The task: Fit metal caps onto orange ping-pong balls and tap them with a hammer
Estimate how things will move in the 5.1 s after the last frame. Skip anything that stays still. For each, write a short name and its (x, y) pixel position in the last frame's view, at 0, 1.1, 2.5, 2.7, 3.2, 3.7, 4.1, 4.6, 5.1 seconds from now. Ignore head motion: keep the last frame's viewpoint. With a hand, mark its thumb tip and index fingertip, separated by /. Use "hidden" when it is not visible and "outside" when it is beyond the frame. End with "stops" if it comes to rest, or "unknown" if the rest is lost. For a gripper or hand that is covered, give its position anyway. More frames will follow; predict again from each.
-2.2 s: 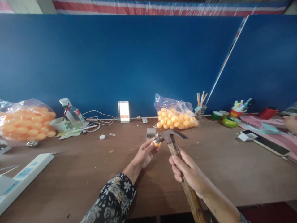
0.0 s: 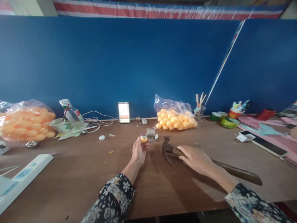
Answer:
claw hammer with wooden handle: (209, 163) (197, 152) stops
left hand: (141, 137)/(145, 138) (139, 137)/(145, 140) (138, 137)/(144, 140) (138, 137)/(144, 140) (142, 138)/(143, 138) (148, 139)/(146, 136) (149, 139)/(147, 135) stops
right hand: (181, 155)/(177, 150) (162, 141)/(159, 139) (152, 138)/(151, 140) (151, 137)/(150, 139) (150, 135)/(149, 136) (154, 136)/(155, 136) (153, 139)/(152, 140) stops

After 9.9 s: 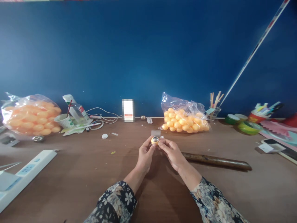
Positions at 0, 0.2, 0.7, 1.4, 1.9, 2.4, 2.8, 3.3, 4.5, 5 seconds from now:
left hand: (156, 143)/(154, 136) (156, 144)/(154, 136) (156, 144)/(153, 136) (156, 143)/(154, 136) (156, 144)/(154, 136) (155, 143)/(156, 137) (155, 142)/(155, 137) (153, 142)/(156, 138) (150, 140)/(154, 141) (152, 142)/(153, 138)
right hand: (159, 143)/(159, 146) (159, 143)/(159, 146) (159, 143)/(159, 146) (158, 144)/(160, 147) (157, 143)/(158, 145) (158, 142)/(160, 143) (156, 144)/(158, 145) (157, 145)/(158, 145) (155, 149)/(155, 144) (155, 148)/(156, 141)

